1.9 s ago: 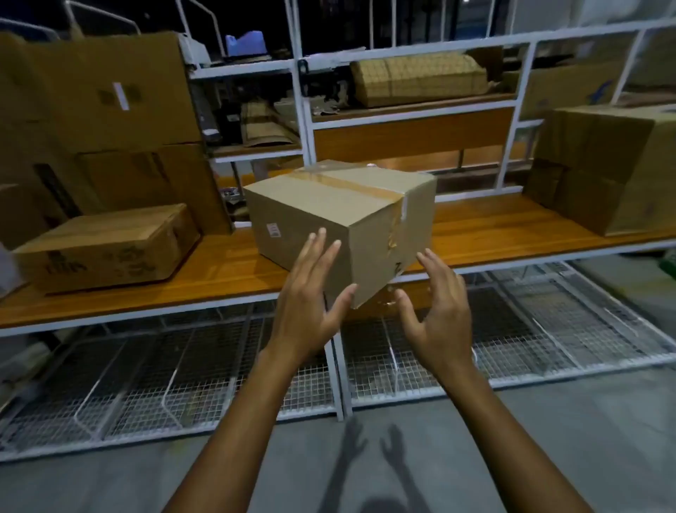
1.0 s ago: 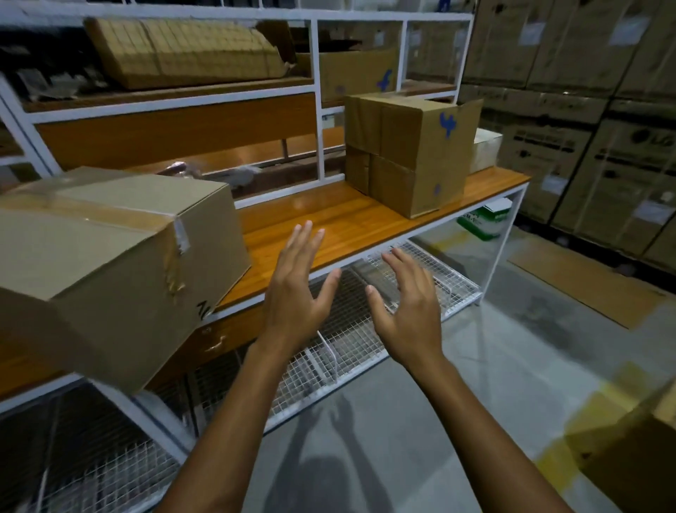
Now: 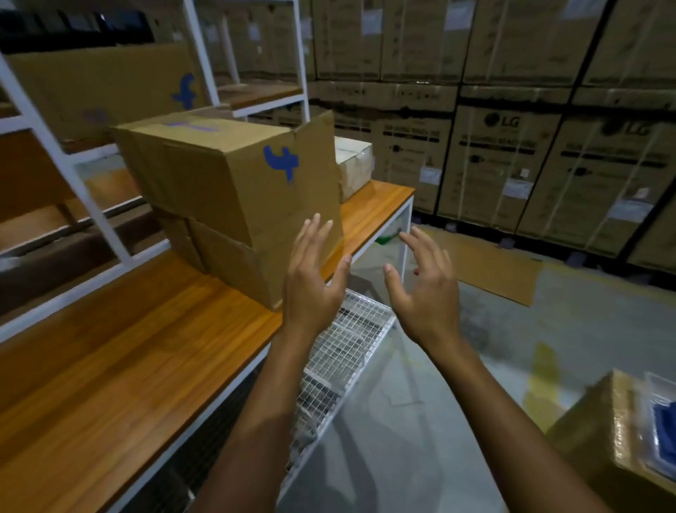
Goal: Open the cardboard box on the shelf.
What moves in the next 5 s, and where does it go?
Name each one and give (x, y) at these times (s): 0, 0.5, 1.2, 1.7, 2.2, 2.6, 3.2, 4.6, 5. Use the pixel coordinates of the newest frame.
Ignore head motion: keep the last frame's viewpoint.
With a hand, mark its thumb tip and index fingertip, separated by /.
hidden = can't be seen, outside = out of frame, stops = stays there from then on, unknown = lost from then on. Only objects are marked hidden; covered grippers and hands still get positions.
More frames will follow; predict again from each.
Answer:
small pale cardboard box: (354, 165) (354, 165) (354, 165) (354, 165) (334, 156) (350, 169) (358, 159) (362, 175) (379, 159)
left hand: (349, 253)/(332, 219) (395, 194)/(384, 174) (383, 167)/(370, 157) (345, 134)/(341, 134) (338, 152)/(317, 153) (351, 159)/(333, 159) (356, 169)/(349, 185) (349, 149)/(341, 156) (347, 119)/(351, 128)
right hand: (388, 264)/(400, 234) (426, 200)/(433, 185) (411, 163)/(409, 157) (366, 144)/(361, 142) (357, 145)/(356, 151) (382, 164)/(384, 170) (383, 132)/(381, 140) (367, 160)/(361, 156) (380, 130)/(386, 134)

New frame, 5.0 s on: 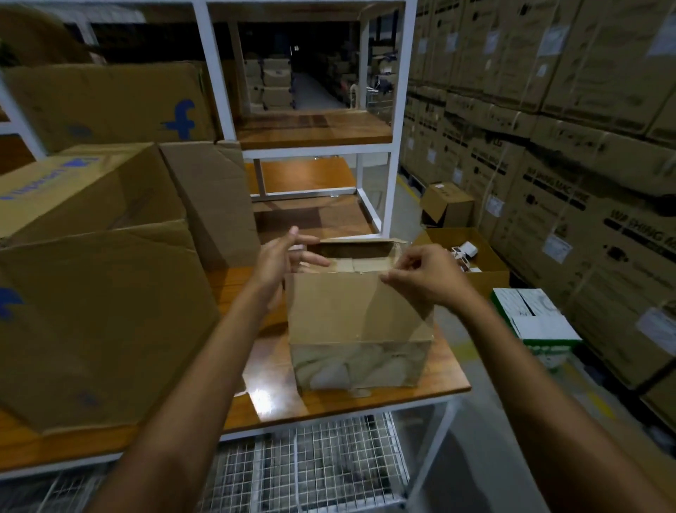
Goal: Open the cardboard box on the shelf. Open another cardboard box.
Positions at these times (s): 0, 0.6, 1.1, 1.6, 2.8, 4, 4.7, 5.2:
small pale cardboard box: (359, 315) (362, 331) (357, 320) (349, 327) (349, 310) (355, 302) (357, 287) (357, 287)
left hand: (296, 228)/(319, 242) (360, 328)/(358, 314) (352, 258)/(349, 249) (355, 235)/(336, 230) (309, 305)/(292, 273) (330, 327)/(319, 314) (302, 354)/(292, 326) (144, 441)/(138, 393)
right hand: (380, 268)/(397, 277) (372, 333)/(377, 317) (369, 258)/(371, 242) (355, 254)/(370, 240) (360, 291)/(358, 273) (325, 347)/(332, 336) (313, 375)/(310, 342) (184, 436)/(205, 376)

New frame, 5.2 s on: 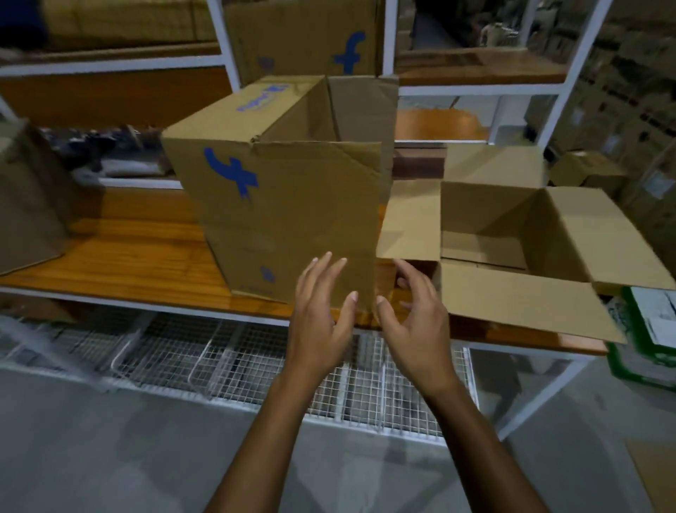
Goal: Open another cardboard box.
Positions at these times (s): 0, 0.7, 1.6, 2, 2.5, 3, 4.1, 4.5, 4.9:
brown Flipkart box with blue logo: (290, 196) (289, 191) (233, 198) (239, 231) (245, 238) (205, 233) (233, 244) (238, 234) (255, 226)
left hand: (353, 290)/(345, 259) (242, 149)/(211, 120) (94, 162)/(107, 172) (112, 228)/(128, 238) (139, 193)/(146, 193) (90, 151)/(93, 166) (173, 203)/(186, 206) (202, 164)/(205, 154) (211, 155)/(208, 145)
right hand: (379, 296)/(395, 258) (292, 179)/(342, 159) (135, 164)/(166, 148) (177, 220)/(216, 209) (211, 222)/(241, 206) (133, 134)/(164, 152) (202, 221)/(217, 211) (222, 178)/(231, 155) (275, 155)/(290, 138)

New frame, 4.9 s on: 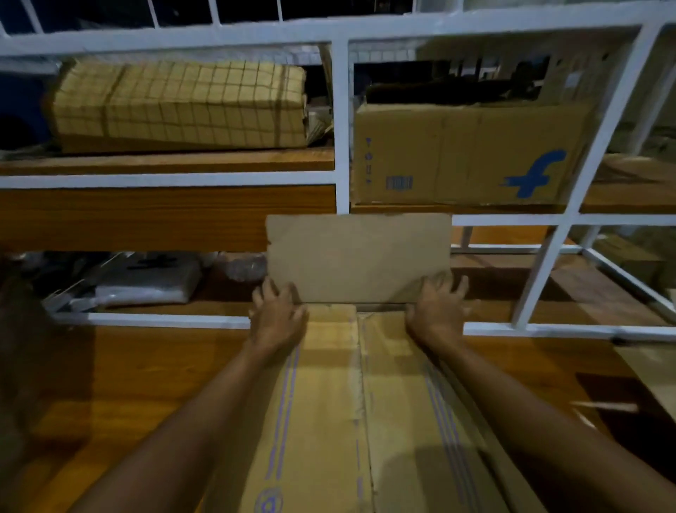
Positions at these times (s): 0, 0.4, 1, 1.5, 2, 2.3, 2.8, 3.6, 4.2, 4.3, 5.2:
brown Flipkart box with blue logo: (361, 407) (362, 463) (370, 510) (386, 436) outside outside outside outside outside outside outside
left hand: (303, 308)/(293, 288) (306, 341)/(283, 320) (301, 363)/(285, 352) (321, 313)/(304, 304) (303, 378)/(290, 356) (263, 447)/(263, 422) (50, 486)/(69, 422) (224, 512)/(233, 469) outside outside outside/(582, 494)
right hand: (409, 307)/(426, 279) (421, 349)/(446, 316) (447, 365)/(457, 361) (444, 317)/(449, 319) (395, 413)/(398, 415) (374, 479)/(373, 445) outside/(144, 493) outside outside outside outside

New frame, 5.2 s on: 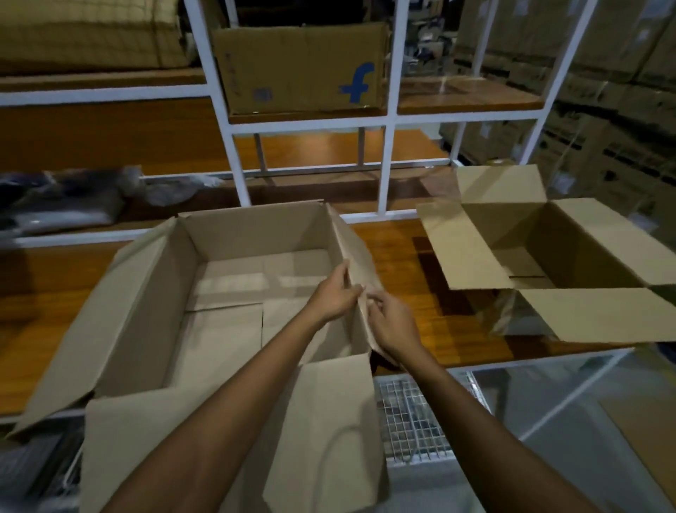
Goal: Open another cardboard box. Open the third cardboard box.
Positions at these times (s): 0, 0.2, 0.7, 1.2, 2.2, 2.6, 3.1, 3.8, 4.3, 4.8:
brown Flipkart box with blue logo: (243, 323) (257, 328) (253, 313) (284, 288) (209, 267) stops
left hand: (366, 285)/(350, 262) (328, 319)/(323, 302) (182, 418)/(171, 384) (219, 362)/(198, 332) (82, 448)/(64, 417) outside outside outside outside outside
right hand: (370, 300)/(364, 302) (334, 337)/(339, 312) (308, 399)/(340, 379) (327, 345)/(352, 327) (197, 447)/(228, 390) outside outside outside outside outside

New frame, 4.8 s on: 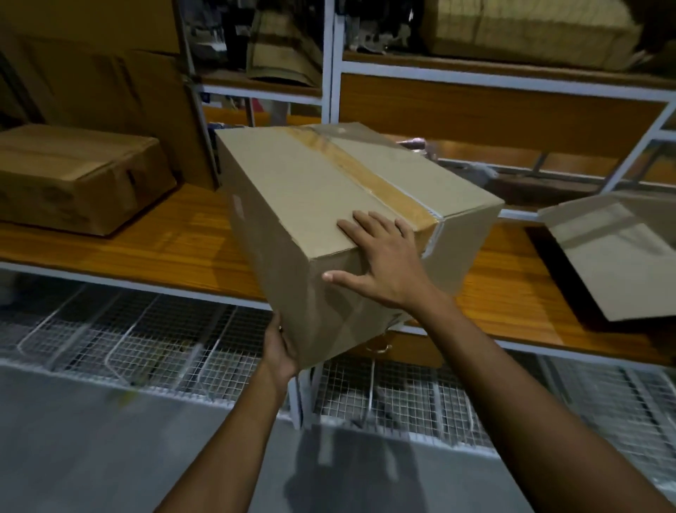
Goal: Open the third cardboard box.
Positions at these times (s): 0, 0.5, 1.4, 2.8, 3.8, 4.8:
plain cardboard box with tan tape: (349, 233) (357, 186) (404, 224) (408, 243) (407, 251) (408, 253)
left hand: (283, 304)/(309, 308) (251, 231)/(275, 217) (419, 81)/(357, 94) (523, 259)/(499, 255) (232, 192)/(226, 194) (365, 178)/(354, 183)
right hand: (327, 271)/(339, 220) (428, 168)/(450, 115) (559, 109)/(551, 127) (579, 248)/(566, 238) (359, 213)/(365, 208) (415, 209)/(422, 209)

